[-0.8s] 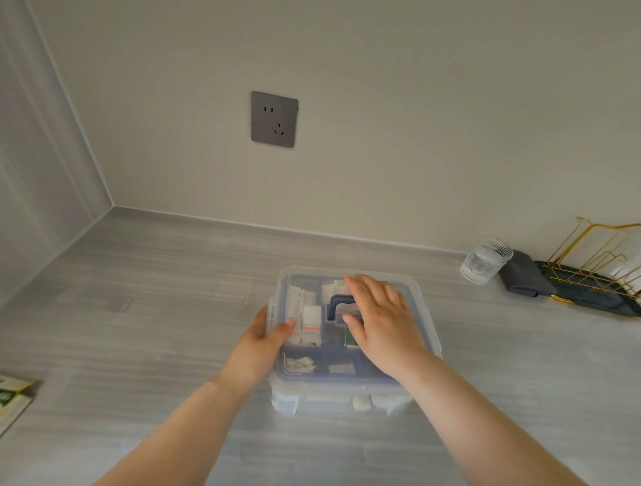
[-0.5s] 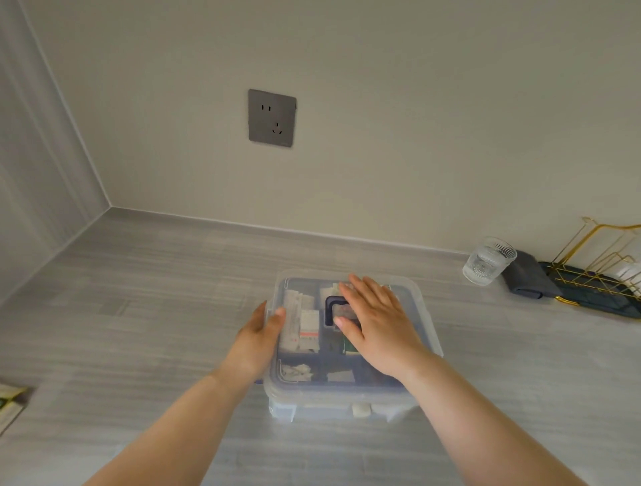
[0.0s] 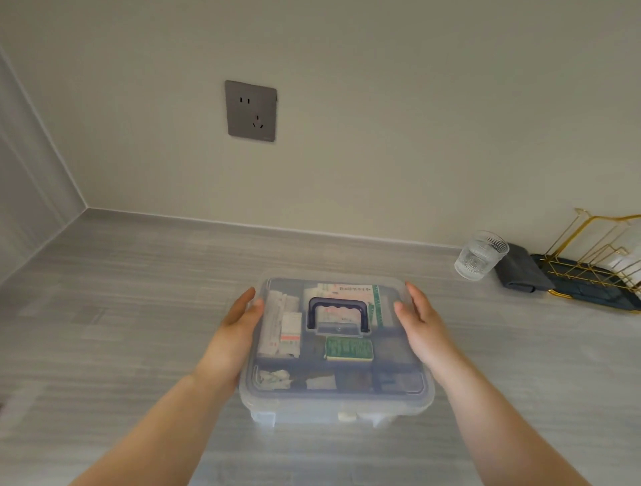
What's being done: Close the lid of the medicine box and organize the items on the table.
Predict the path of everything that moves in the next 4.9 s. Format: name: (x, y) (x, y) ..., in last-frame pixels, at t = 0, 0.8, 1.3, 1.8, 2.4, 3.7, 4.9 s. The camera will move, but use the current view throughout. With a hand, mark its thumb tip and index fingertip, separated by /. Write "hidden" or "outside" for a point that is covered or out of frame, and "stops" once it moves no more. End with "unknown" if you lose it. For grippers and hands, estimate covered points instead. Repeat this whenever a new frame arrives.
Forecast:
clear plastic medicine box with lid: (337, 349) (334, 345) (332, 346) (334, 347) (330, 347) (345, 310) (373, 247)
left hand: (260, 294)/(258, 281) (265, 293)/(258, 292) (266, 310)/(266, 312) (271, 316)/(253, 288) (327, 330)/(327, 292) (326, 316)/(311, 309) (379, 323)/(376, 325)
right hand: (391, 300)/(400, 279) (390, 299)/(396, 261) (303, 322)/(308, 285) (303, 322)/(306, 286) (383, 322)/(379, 333) (400, 304)/(410, 284) (463, 279)/(486, 269)

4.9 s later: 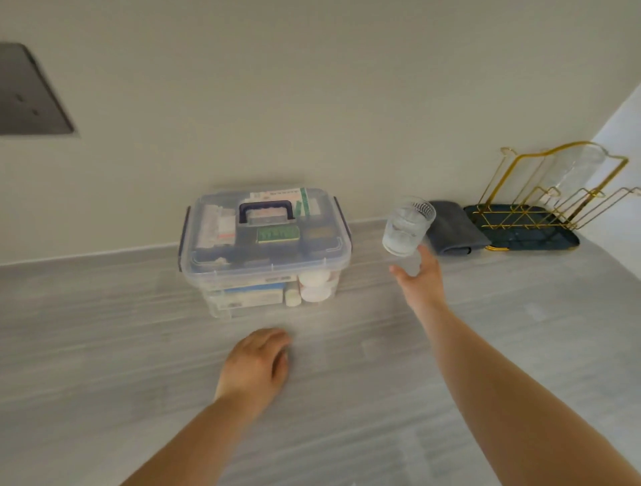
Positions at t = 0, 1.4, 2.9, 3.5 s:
clear ribbed drinking glass: (408, 226) (428, 252) outside outside
left hand: (287, 359)/(288, 356) (292, 355)/(292, 323) outside outside
right hand: (390, 264)/(415, 244) (401, 272)/(434, 236) outside outside

